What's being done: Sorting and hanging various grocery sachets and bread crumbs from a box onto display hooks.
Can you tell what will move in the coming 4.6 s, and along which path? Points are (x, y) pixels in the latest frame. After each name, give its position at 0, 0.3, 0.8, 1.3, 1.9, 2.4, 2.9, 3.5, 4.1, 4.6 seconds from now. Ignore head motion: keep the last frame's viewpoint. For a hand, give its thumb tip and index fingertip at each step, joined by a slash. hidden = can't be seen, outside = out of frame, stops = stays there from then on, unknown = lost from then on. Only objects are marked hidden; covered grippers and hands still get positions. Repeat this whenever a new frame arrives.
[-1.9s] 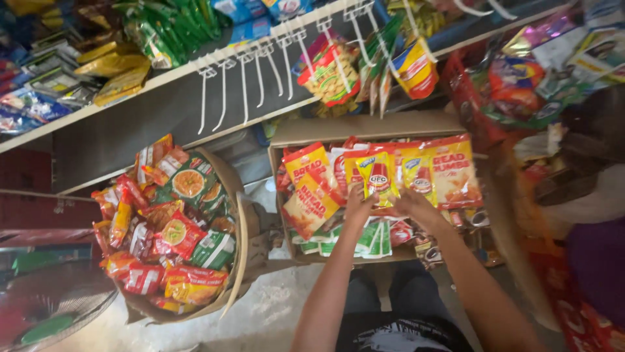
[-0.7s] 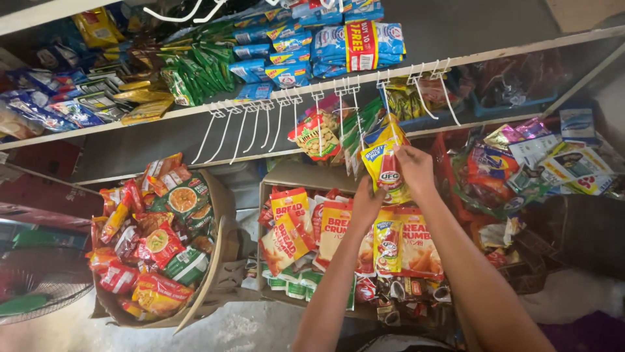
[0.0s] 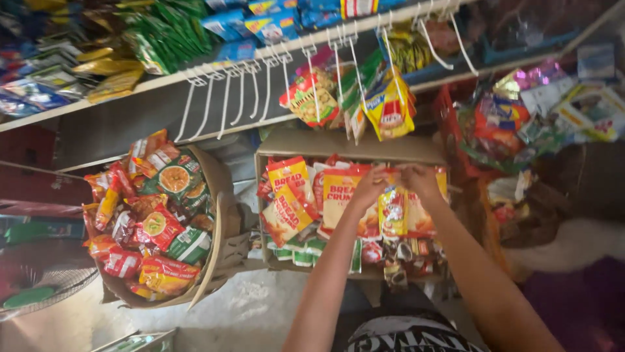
yellow UFC ketchup sachet: (393, 210) (386, 214) (368, 217) (357, 204) (369, 166) (375, 148) (376, 132) (365, 132) stops
large bread crumbs packet: (342, 200) (342, 200) (342, 200) (342, 200) (342, 200) (342, 200) (342, 200) (342, 200) (331, 209) (342, 205)
left hand: (389, 180)/(385, 166) (374, 230)/(380, 218) (361, 232)/(365, 225) (349, 217)/(348, 207) (365, 190)/(340, 156) (374, 173)/(365, 142) (377, 155)/(368, 126) (360, 191)/(361, 174) (318, 247)/(325, 229) (274, 224)/(258, 199)
right hand: (402, 169)/(399, 168) (402, 224)/(400, 216) (363, 250)/(365, 224) (371, 234)/(369, 222) (385, 157)/(379, 158) (390, 131)/(384, 141) (391, 116)/(386, 127) (384, 179)/(380, 171) (331, 253)/(329, 226) (348, 230)/(343, 217)

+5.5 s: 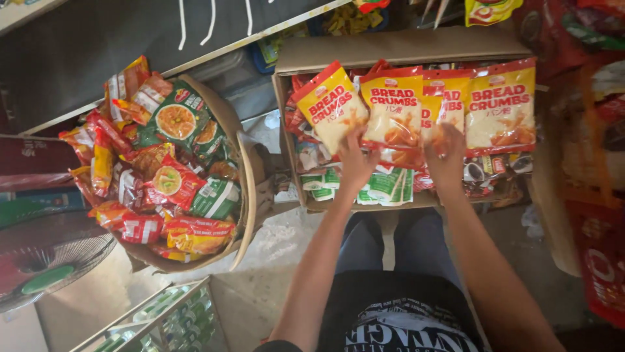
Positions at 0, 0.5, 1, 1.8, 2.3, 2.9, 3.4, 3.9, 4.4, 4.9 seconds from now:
yellow UFC ketchup sachet: (490, 10) (490, 10) (490, 10) outside outside (498, 79) (416, 171) (393, 158) (388, 156) (379, 149)
white wire display hook: outside outside outside outside outside outside (440, 104) (399, 117) (404, 110) (390, 115)
large bread crumbs packet: (394, 110) (383, 105) (370, 107) stops
small bread crumbs packet: (428, 122) (415, 97) hidden hidden hidden hidden hidden hidden hidden hidden
left hand: (380, 149)/(357, 126) (381, 163)/(360, 134) (414, 120)/(406, 98) outside outside (526, 42)/(540, 42) (439, 144)/(444, 152) (406, 152)/(405, 160) (391, 141)/(402, 144) (400, 145)/(405, 147)
right hand: (427, 141)/(446, 122) (403, 162)/(413, 125) (494, 63)/(491, 49) outside outside (534, 56)/(511, 55) (444, 168)/(435, 160) (406, 167)/(402, 167) (422, 137)/(416, 127) (409, 140)/(396, 130)

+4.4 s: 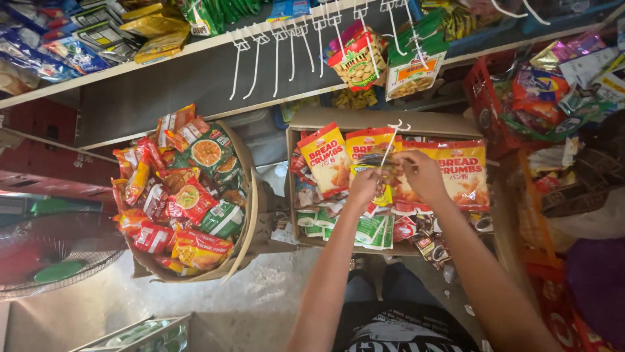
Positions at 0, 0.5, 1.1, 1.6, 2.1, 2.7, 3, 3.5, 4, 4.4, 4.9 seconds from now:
yellow UFC ketchup sachet: (376, 178) (370, 172) (376, 172) (379, 172) (370, 165) (376, 168) (376, 168) (384, 171) (385, 168) (384, 164) (389, 164)
white wire display hook: (391, 145) (380, 146) (394, 146) (385, 138) (382, 135) (392, 142) (396, 143) (409, 144) (409, 141) (402, 137) (402, 147)
left hand: (380, 170)/(388, 174) (386, 173)/(391, 176) (391, 179)/(397, 181) (385, 175)/(391, 166) (378, 164)/(386, 162) (390, 171)/(397, 165) (389, 174)/(395, 171) (399, 180)/(399, 180) (397, 177)/(396, 176) (393, 178)/(392, 169) (387, 185)/(385, 174)
right hand: (401, 162)/(397, 154) (391, 163)/(382, 155) (391, 142)/(395, 122) (395, 119)/(396, 113) (385, 143)/(385, 138) (394, 143)/(395, 136) (397, 157)/(395, 151) (414, 147)/(418, 138) (403, 168)/(397, 158) (401, 162)/(396, 151) (409, 146)/(412, 137)

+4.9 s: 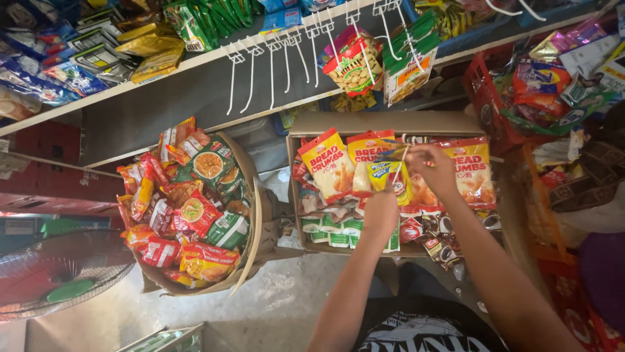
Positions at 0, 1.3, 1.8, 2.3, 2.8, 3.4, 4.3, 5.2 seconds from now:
yellow UFC ketchup sachet: (390, 180) (390, 171) (390, 167) (393, 173) (458, 157) outside outside outside
white wire display hook: (401, 162) (407, 161) (409, 155) (408, 163) (497, 150) outside outside outside
left hand: (389, 199)/(387, 188) (408, 167)/(410, 164) (402, 166)/(406, 164) (404, 170)/(413, 173) (474, 150)/(484, 158) outside outside outside
right hand: (409, 159)/(412, 150) (426, 181)/(417, 172) (410, 205)/(403, 191) (417, 212)/(409, 201) (498, 205)/(492, 195) outside outside outside

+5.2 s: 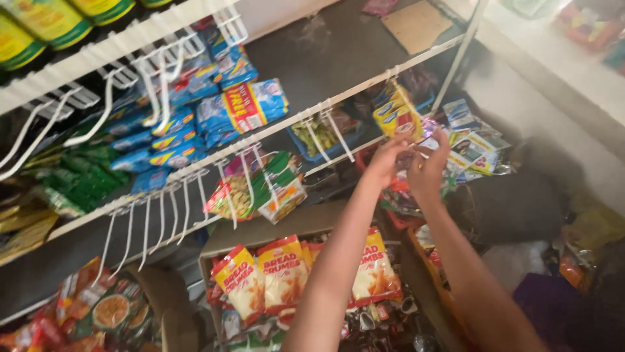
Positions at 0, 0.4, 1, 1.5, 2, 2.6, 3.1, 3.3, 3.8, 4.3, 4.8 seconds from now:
bunch of green and white seasoning packets on a hook: (279, 190) (279, 190) (281, 173) (288, 171) (295, 181) (285, 163) (337, 89) (340, 57) (344, 45) (334, 55) (334, 55)
left hand: (406, 144)/(411, 134) (317, 198)/(322, 190) (264, 166)/(275, 161) (275, 162)/(286, 158) (283, 171)/(296, 169) (277, 148)/(302, 147) (341, 36)/(359, 39) (348, 2)/(365, 3) outside (345, 141)/(350, 130) (291, 278)/(293, 270)
right hand: (418, 154)/(438, 130) (323, 204)/(319, 194) (271, 204)/(260, 195) (276, 203)/(270, 196) (280, 231)/(273, 223) (271, 268)/(253, 262) (352, 135)/(333, 121) (361, 78)/(353, 61) (374, 44)/(367, 30) (343, 159)/(348, 145) (292, 297)/(284, 286)

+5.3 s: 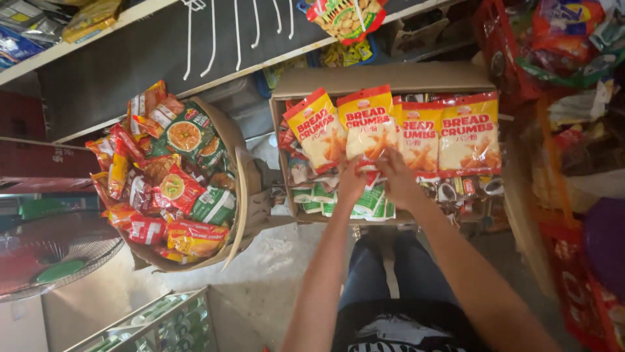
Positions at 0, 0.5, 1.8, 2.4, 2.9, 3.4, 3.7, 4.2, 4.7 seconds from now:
large bread crumbs packet: (369, 127) (364, 124) (388, 82) (414, 47) (436, 48) (462, 28) (451, 37) (429, 36) outside
left hand: (364, 173)/(360, 155) (360, 152)/(358, 145) (381, 104)/(372, 72) (415, 68)/(409, 33) (443, 61)/(440, 24) (469, 35)/outside (462, 40)/(458, 7) (428, 47)/(427, 14) (369, 153)/(366, 137)
right hand: (388, 183)/(376, 160) (379, 157)/(380, 149) (411, 5)/outside outside outside outside outside (465, 30)/(475, 14) (410, 143)/(409, 134)

